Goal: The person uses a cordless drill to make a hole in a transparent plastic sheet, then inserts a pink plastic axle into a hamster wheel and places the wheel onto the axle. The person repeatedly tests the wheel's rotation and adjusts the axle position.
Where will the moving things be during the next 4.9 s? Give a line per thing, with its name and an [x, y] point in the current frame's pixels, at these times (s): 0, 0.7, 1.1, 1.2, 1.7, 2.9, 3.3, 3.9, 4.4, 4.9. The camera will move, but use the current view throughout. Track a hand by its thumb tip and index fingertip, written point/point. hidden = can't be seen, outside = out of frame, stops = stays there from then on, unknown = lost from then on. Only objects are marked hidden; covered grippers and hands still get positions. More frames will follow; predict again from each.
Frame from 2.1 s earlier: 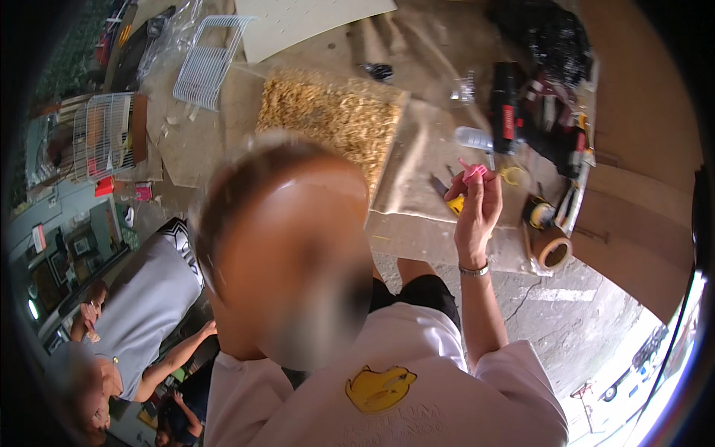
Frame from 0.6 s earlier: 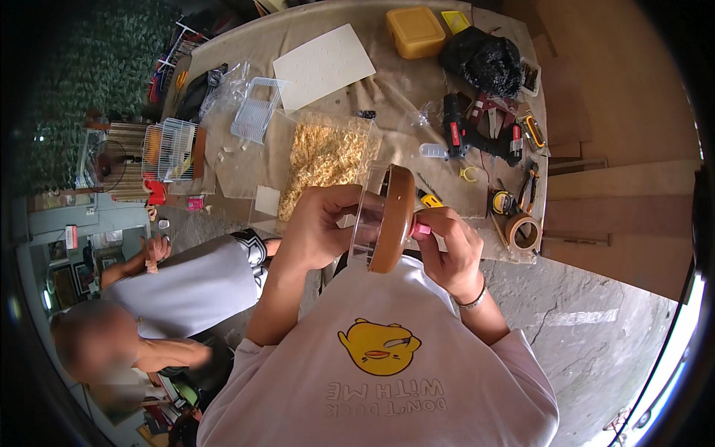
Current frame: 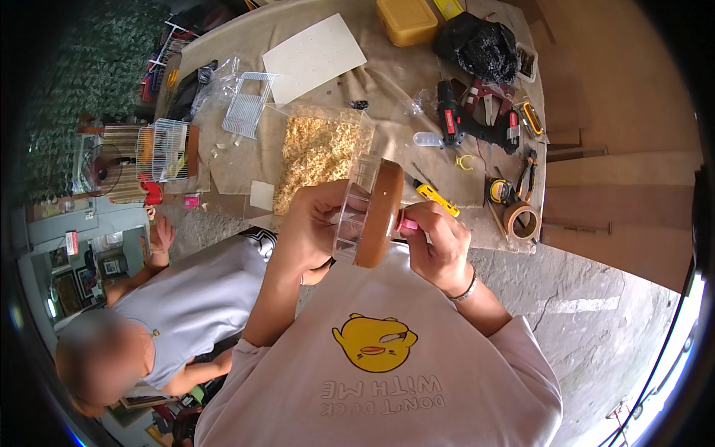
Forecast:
brown and clear hamster wheel: [370, 212] [385, 218] [408, 209] [426, 211] [447, 191] [432, 216] [312, 244] [282, 260] [282, 260] [292, 261]
pink plastic axle: [408, 225] [416, 218] [407, 212] [426, 210] [450, 193] [435, 217] [347, 243] [313, 250] [317, 259] [321, 263]
left hand: [377, 228]/[375, 211] [374, 230]/[370, 214] [403, 238]/[394, 210] [391, 221]/[377, 167] [350, 261]/[373, 234] [314, 228]/[322, 232] [320, 263]/[316, 237] [280, 279]/[281, 252] [281, 280]/[285, 253] [297, 275]/[297, 252]
right hand: [404, 223]/[406, 215] [399, 224]/[403, 220] [416, 227]/[410, 195] [425, 228]/[432, 187] [447, 210]/[458, 188] [435, 246]/[460, 202] [345, 250]/[347, 242] [314, 258]/[312, 251] [323, 255]/[309, 254] [326, 258]/[313, 256]

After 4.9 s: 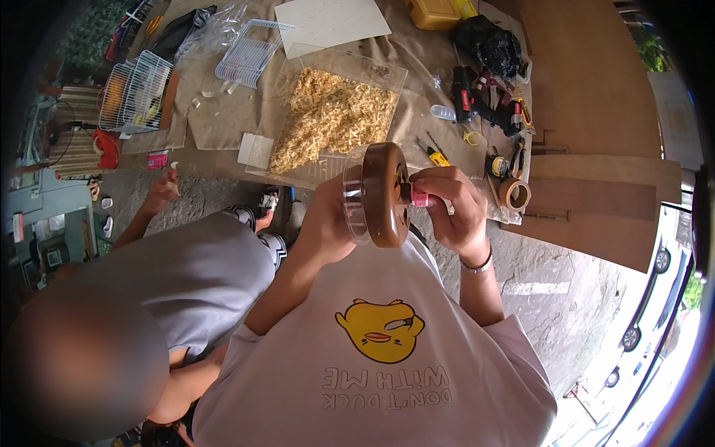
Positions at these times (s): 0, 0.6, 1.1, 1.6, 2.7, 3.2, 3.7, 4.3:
brown and clear hamster wheel: [378, 196] [378, 197] [373, 202] [375, 204] [417, 179] [420, 180] [417, 167] [414, 108]
pink plastic axle: [419, 196] [417, 188] [412, 196] [408, 193] [416, 182] [424, 173] [418, 170] [443, 136]
left hand: [386, 211]/[385, 184] [387, 215]/[385, 188] [374, 210]/[378, 189] [379, 219]/[373, 181] [401, 201]/[404, 177] [389, 195]/[404, 177] [403, 183]/[405, 159] [412, 161]/[425, 151]
right hand: [418, 192]/[419, 184] [416, 194]/[415, 188] [411, 198]/[415, 188] [408, 192]/[412, 184] [420, 211]/[435, 159] [434, 216]/[431, 164] [431, 190]/[434, 148] [439, 145]/[447, 138]

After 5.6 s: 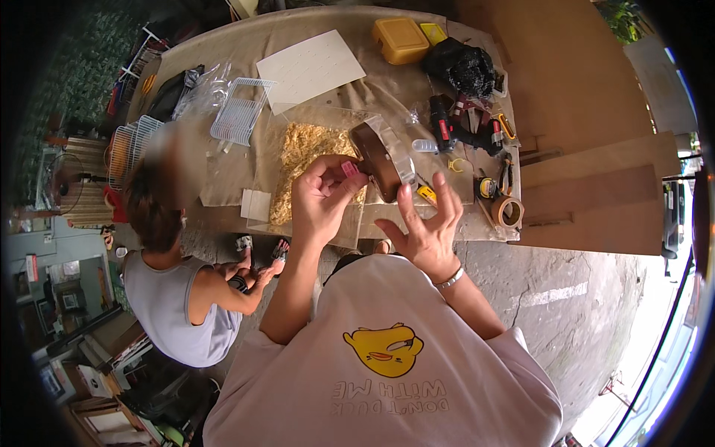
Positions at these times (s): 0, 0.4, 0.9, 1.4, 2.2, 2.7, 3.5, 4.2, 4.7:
brown and clear hamster wheel: [383, 158] [384, 179] [376, 168] [359, 174] [358, 192] [353, 182] [356, 186] [374, 181] [340, 174]
pink plastic axle: [350, 169] [351, 183] [347, 178] [330, 178] [355, 192] [347, 184] [328, 188] [350, 194] [318, 191]
left hand: [361, 177]/[353, 165] [358, 191]/[351, 178] [348, 180]/[348, 175] [334, 181]/[332, 174] [332, 199]/[331, 190] [328, 196]/[322, 186] [330, 194]/[328, 186] [350, 196]/[347, 193] [319, 194]/[315, 188]
right hand: [383, 223]/[391, 189] [383, 224]/[413, 177] [393, 250]/[401, 225] [407, 240]/[415, 221] [378, 264]/[385, 223] [396, 255]/[404, 234] [374, 263]/[379, 222] [395, 237]/[404, 191] [387, 239]/[385, 215]

